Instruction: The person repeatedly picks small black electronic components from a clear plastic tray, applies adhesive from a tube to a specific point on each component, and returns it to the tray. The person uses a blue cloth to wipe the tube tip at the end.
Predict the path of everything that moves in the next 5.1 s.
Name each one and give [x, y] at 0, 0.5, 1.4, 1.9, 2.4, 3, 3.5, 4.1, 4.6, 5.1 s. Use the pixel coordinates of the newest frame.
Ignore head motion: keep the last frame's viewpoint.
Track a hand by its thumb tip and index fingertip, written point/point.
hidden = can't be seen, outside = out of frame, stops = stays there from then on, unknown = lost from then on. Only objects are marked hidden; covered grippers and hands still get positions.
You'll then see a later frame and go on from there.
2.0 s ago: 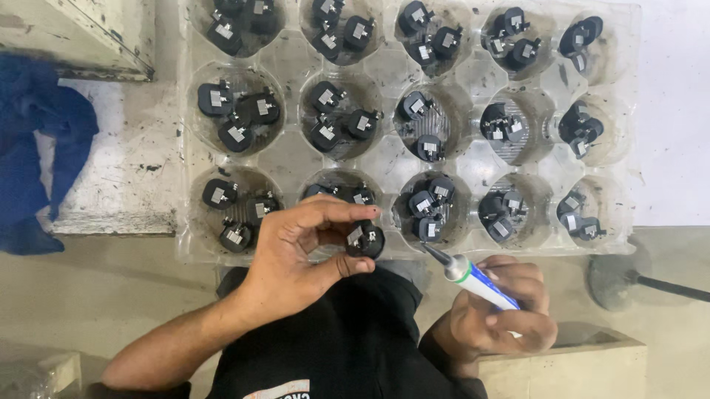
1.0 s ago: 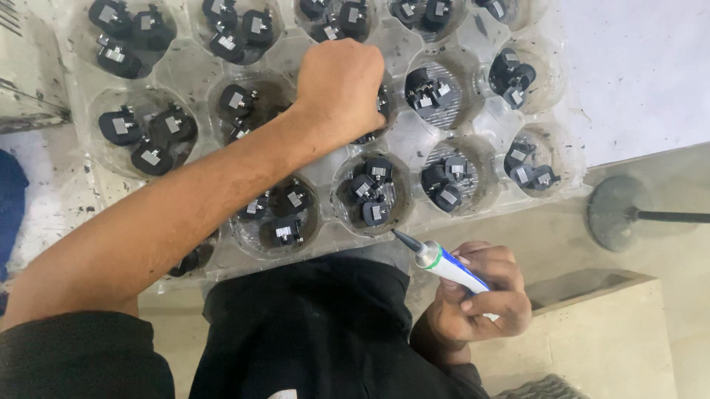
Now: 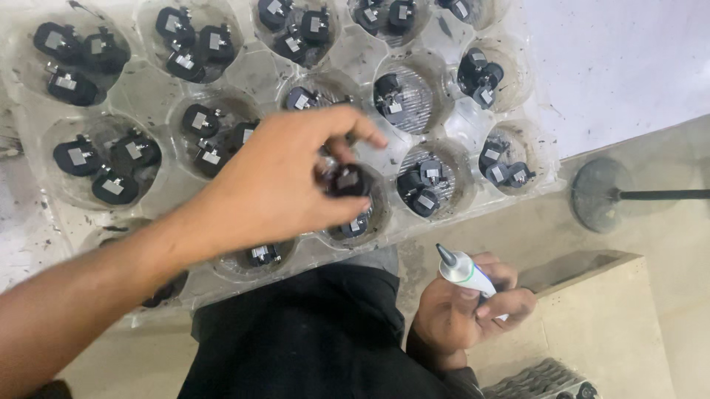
small black electronic component: [348, 181] [232, 252] [240, 243] [248, 241] [248, 245] [255, 247] [271, 266] [271, 264] [259, 270] [271, 150]
white and blue adhesive tube: [472, 277] [376, 273] [334, 274] [337, 274] [339, 280] [341, 284] [356, 285] [349, 284] [341, 285] [449, 282]
left hand: [353, 208]/[372, 150] [251, 276]/[223, 219] [248, 259]/[233, 214] [255, 261]/[243, 214] [254, 265]/[244, 217] [269, 271]/[258, 219] [267, 291]/[277, 236] [257, 286]/[272, 240] [241, 292]/[261, 250] [273, 186]/[263, 121]
right hand: [466, 285]/[484, 302] [380, 279]/[413, 295] [343, 265]/[362, 296] [352, 274]/[363, 300] [359, 277]/[369, 304] [359, 283]/[371, 310] [367, 277]/[381, 311] [360, 275]/[375, 311] [360, 278]/[376, 308] [448, 276]/[476, 303]

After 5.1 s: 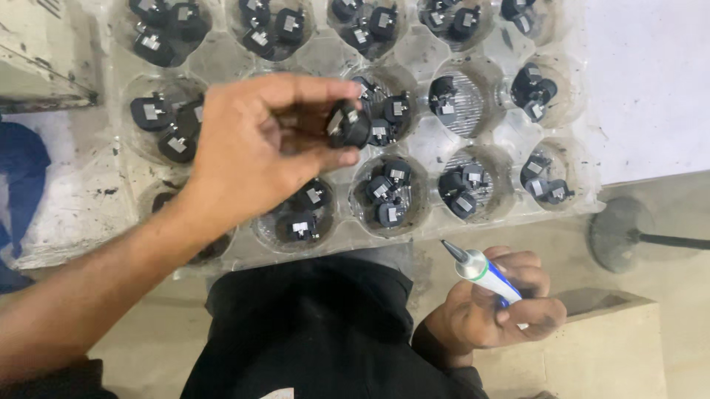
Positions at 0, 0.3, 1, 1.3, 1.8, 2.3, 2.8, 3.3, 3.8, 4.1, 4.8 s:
small black electronic component: [348, 124] [473, 100] [471, 105] stops
white and blue adhesive tube: [488, 278] [492, 283] [456, 258] [370, 247] [311, 251] [292, 272] [236, 261] [169, 238] [187, 234] [189, 241] [160, 259]
blue cloth: [19, 183] [19, 183] [19, 183] [19, 183] [19, 183] outside [4, 200] [116, 212] [81, 240] [117, 233] [74, 268]
left hand: [344, 158]/[349, 95] [464, 123]/[475, 83] [382, 101]/[394, 57] outside outside outside outside [91, 245]/[69, 206] outside/[50, 260] [83, 263]/[85, 208] [54, 281]/[57, 278]
right hand: [490, 272]/[512, 303] [487, 281]/[510, 313] [455, 263]/[475, 284] [369, 253]/[401, 266] [302, 256]/[340, 270] [293, 274]/[322, 288] [235, 269]/[273, 282] [180, 249]/[213, 254] [199, 242]/[230, 235] [198, 249]/[230, 239] [222, 244]/[236, 210]

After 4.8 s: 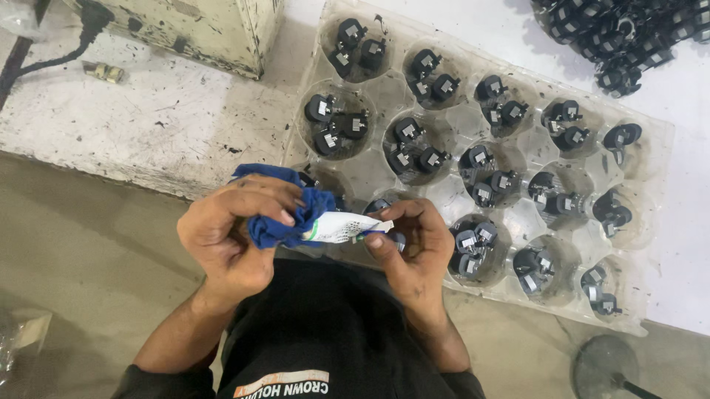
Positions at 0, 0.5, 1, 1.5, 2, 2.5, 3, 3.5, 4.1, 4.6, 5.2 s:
white and blue adhesive tube: [336, 227] [333, 225] [369, 218] [345, 217] [345, 203] [354, 209] [371, 205] [371, 214] [380, 225] [375, 223] [374, 226]
blue cloth: [286, 208] [289, 202] [305, 214] [302, 186] [310, 172] [339, 160] [349, 168] [345, 168] [349, 190] [352, 191] [351, 196]
left hand: [282, 213]/[280, 211] [281, 192]/[282, 191] [306, 248]/[324, 236] [296, 174]/[299, 166] [305, 144]/[305, 136] [338, 131]/[344, 126] [343, 148]/[350, 142] [349, 146]/[362, 135] [352, 176]/[360, 165] [350, 175]/[356, 165] [353, 180]/[359, 173]
right hand: [369, 234]/[388, 213] [372, 244]/[392, 229] [392, 218]/[390, 200] [381, 243]/[393, 226] [390, 236]/[402, 223] [384, 265]/[394, 273] [377, 244]/[396, 218] [376, 249]/[363, 247] [394, 233]/[375, 237] [372, 235]/[366, 246] [367, 251]/[363, 246]

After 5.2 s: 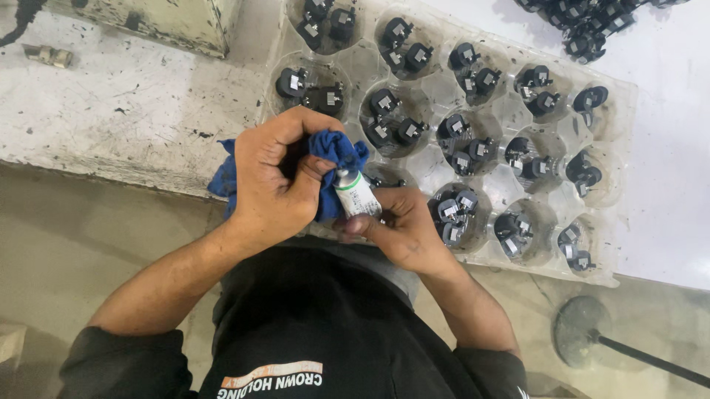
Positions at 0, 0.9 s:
right hand: [351, 224]/[347, 220] [357, 241]/[338, 236]

